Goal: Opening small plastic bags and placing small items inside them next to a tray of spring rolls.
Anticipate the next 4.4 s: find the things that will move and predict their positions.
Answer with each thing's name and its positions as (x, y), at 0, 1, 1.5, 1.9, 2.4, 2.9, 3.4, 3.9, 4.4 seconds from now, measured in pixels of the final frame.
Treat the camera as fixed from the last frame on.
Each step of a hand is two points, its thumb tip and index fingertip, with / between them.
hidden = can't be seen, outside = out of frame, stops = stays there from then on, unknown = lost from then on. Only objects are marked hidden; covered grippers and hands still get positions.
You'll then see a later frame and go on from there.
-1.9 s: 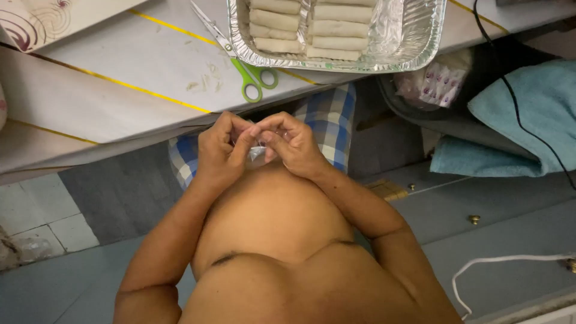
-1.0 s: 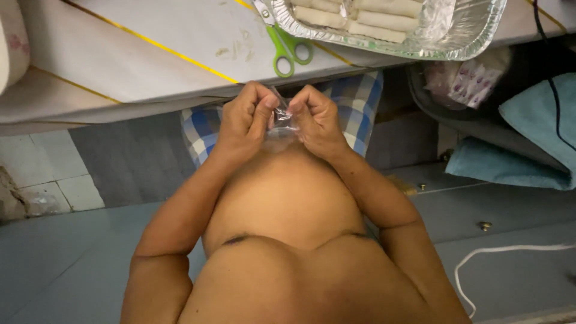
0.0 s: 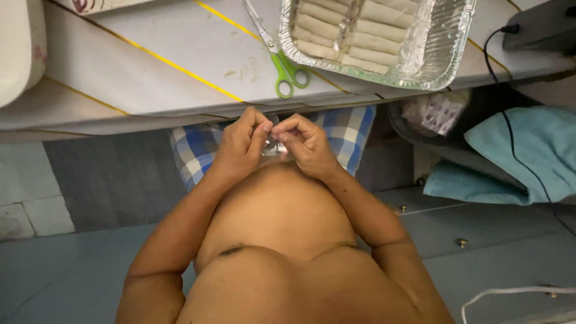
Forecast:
small clear plastic bag: (274, 148) (275, 154) (267, 156) (268, 154) (270, 159) (274, 156) (269, 154) stops
left hand: (267, 121)/(265, 131) (271, 126)/(261, 150) (262, 122)/(256, 147) (265, 128)/(263, 142) (265, 130)/(258, 149) (278, 139)/(268, 146) (266, 126)/(263, 147) (265, 122)/(265, 126) (267, 120)/(260, 139)
right hand: (279, 133)/(274, 128) (276, 139)/(286, 153) (269, 137)/(273, 149) (270, 136)/(267, 134) (270, 140)/(277, 153) (277, 130)/(281, 145) (270, 140)/(279, 148) (274, 132)/(269, 134) (271, 139)/(270, 141)

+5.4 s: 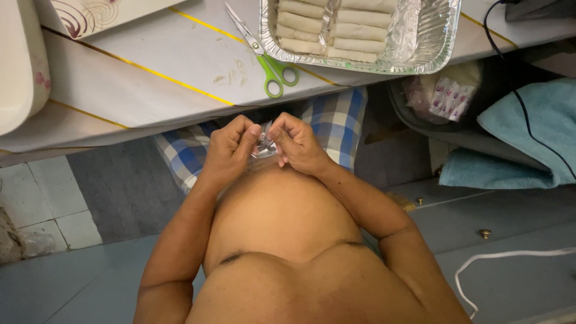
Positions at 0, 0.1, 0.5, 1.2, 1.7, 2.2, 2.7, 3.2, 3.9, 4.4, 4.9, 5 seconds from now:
small clear plastic bag: (264, 147) (265, 149) (260, 149) (260, 149) (261, 147) (267, 148) (263, 159) (256, 146) (267, 156) (261, 145) (262, 151) (263, 150)
left hand: (257, 124)/(258, 139) (260, 125)/(260, 143) (255, 122)/(254, 141) (257, 123)/(256, 136) (251, 122)/(255, 131) (267, 135)/(264, 112) (269, 139)/(271, 136) (246, 119)/(245, 120) (271, 126)/(270, 125) (249, 114)/(248, 116) (257, 117)/(253, 120) (261, 117)/(256, 121)
right hand: (271, 127)/(269, 135) (271, 129)/(272, 140) (265, 135)/(262, 135) (270, 126)/(266, 129) (271, 130)/(270, 137) (270, 130)/(268, 135) (267, 135)/(276, 149) (292, 128)/(268, 115) (279, 131)/(279, 129) (286, 131)/(288, 131) (277, 135)/(280, 118) (273, 138)/(277, 111)

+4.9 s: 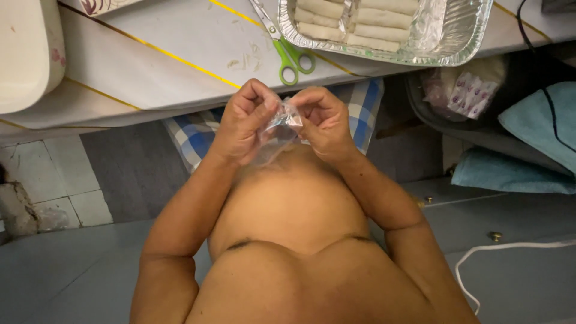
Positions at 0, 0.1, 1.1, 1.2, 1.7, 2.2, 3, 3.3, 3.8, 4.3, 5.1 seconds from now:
small clear plastic bag: (275, 135) (277, 134) (281, 150) (279, 161) (279, 168) (258, 123) (254, 127) (258, 130) (256, 121) (259, 125) (263, 128)
left hand: (273, 99)/(268, 103) (277, 100)/(271, 103) (277, 111)/(272, 120) (280, 124)/(274, 129) (289, 112)/(283, 109) (283, 75)/(265, 80) (256, 133)/(252, 121) (255, 119)/(244, 123) (274, 140)/(268, 138) (267, 147)/(262, 136) (261, 127)/(253, 128)
right hand: (291, 119)/(296, 102) (288, 122)/(293, 94) (298, 155)/(294, 151) (305, 173)/(298, 166) (299, 197)/(269, 184) (283, 93)/(269, 104) (257, 137)/(260, 135) (263, 123)/(272, 118) (279, 128)/(274, 127) (264, 124)/(288, 134) (271, 129)/(275, 122)

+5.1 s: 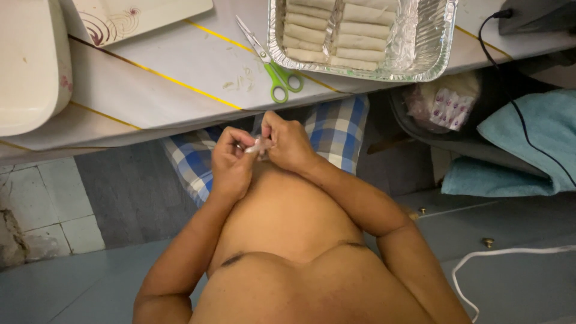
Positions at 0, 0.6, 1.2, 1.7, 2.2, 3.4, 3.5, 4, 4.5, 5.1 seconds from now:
small clear plastic bag: (257, 142) (267, 130) (265, 137) (250, 130) (252, 133) (255, 139) (250, 135) (254, 134) (264, 133) (262, 139)
left hand: (255, 141)/(248, 142) (247, 154)/(253, 156) (251, 146)/(246, 147) (234, 131)/(229, 134) (239, 134)/(227, 147) (240, 126)/(240, 130) (232, 124)/(229, 133) (264, 146)/(258, 161) (260, 133)/(258, 134) (261, 143)/(257, 150)
right hand: (265, 143)/(268, 136) (258, 147)/(271, 159) (256, 156)/(270, 155) (253, 145)/(263, 145) (252, 146)/(261, 143) (252, 157)/(264, 146) (255, 159)/(264, 143) (261, 122)/(272, 125) (275, 121)/(279, 131) (265, 127)/(276, 132)

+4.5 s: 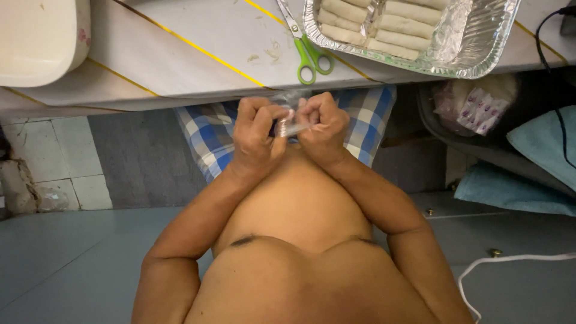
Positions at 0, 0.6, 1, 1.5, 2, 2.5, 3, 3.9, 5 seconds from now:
left hand: (286, 113)/(285, 114) (285, 124)/(280, 130) (281, 112)/(269, 120) (287, 124)/(277, 124) (277, 103)/(260, 129) (259, 106)/(260, 130) (262, 106)/(265, 131) (269, 103)/(265, 119) (278, 100)/(274, 85)
right hand: (302, 102)/(305, 113) (291, 108)/(302, 114) (287, 116)/(301, 138) (304, 103)/(310, 106) (282, 121)/(301, 140) (295, 110)/(308, 140) (291, 109)/(309, 122) (291, 100)/(306, 94) (281, 115)/(302, 136)

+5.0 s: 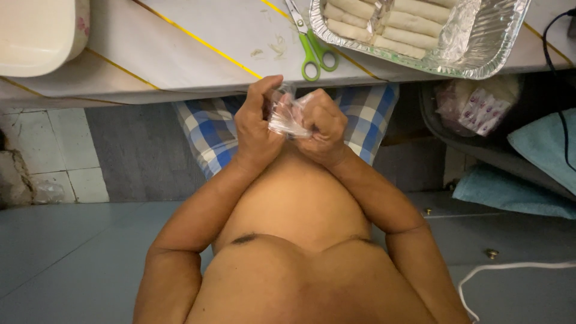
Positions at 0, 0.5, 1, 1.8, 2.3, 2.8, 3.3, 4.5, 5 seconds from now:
left hand: (283, 96)/(279, 80) (290, 106)/(279, 124) (268, 98)/(263, 128) (264, 99)/(265, 113) (274, 91)/(265, 94) (263, 96)/(262, 94) (286, 94)/(280, 77) (262, 95)/(258, 124) (267, 93)/(261, 113)
right hand: (285, 111)/(306, 133) (297, 100)/(314, 116) (311, 91)/(320, 117) (307, 87)/(319, 94) (290, 92)/(306, 103) (303, 87)/(315, 100) (292, 95)/(308, 106) (305, 88)/(316, 99) (301, 93)/(314, 100)

